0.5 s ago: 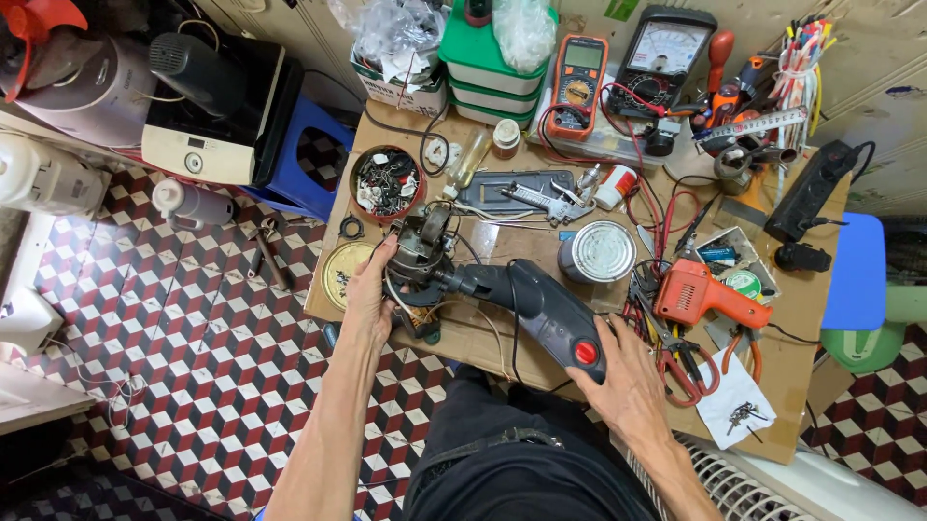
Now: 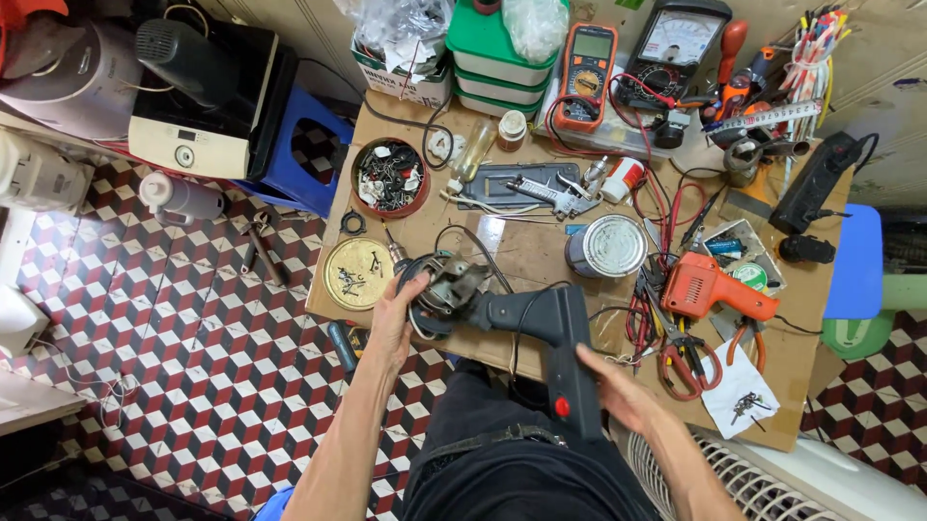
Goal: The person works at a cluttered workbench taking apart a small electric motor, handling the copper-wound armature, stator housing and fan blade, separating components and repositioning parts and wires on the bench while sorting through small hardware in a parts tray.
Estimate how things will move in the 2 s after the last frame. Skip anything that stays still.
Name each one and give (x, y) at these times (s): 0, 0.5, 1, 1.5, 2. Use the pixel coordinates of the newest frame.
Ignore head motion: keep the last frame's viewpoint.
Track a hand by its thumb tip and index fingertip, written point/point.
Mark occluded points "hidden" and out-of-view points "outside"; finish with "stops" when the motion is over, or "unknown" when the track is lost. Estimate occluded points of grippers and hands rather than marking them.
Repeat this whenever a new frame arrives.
dark grey fan stand with motor housing: (514, 313) (541, 327) (599, 327) (572, 323) (561, 333)
blue tin can with silver lid: (607, 247) (607, 247) (607, 247) (617, 252) (595, 215)
left hand: (419, 277)/(422, 269) (459, 285)/(448, 273) (507, 277)/(508, 261) (481, 301)/(471, 274) (480, 330)/(464, 301)
right hand: (584, 349)/(568, 360) (574, 393)/(590, 379) (639, 411)/(692, 383) (610, 289)/(671, 223) (643, 199)/(627, 205)

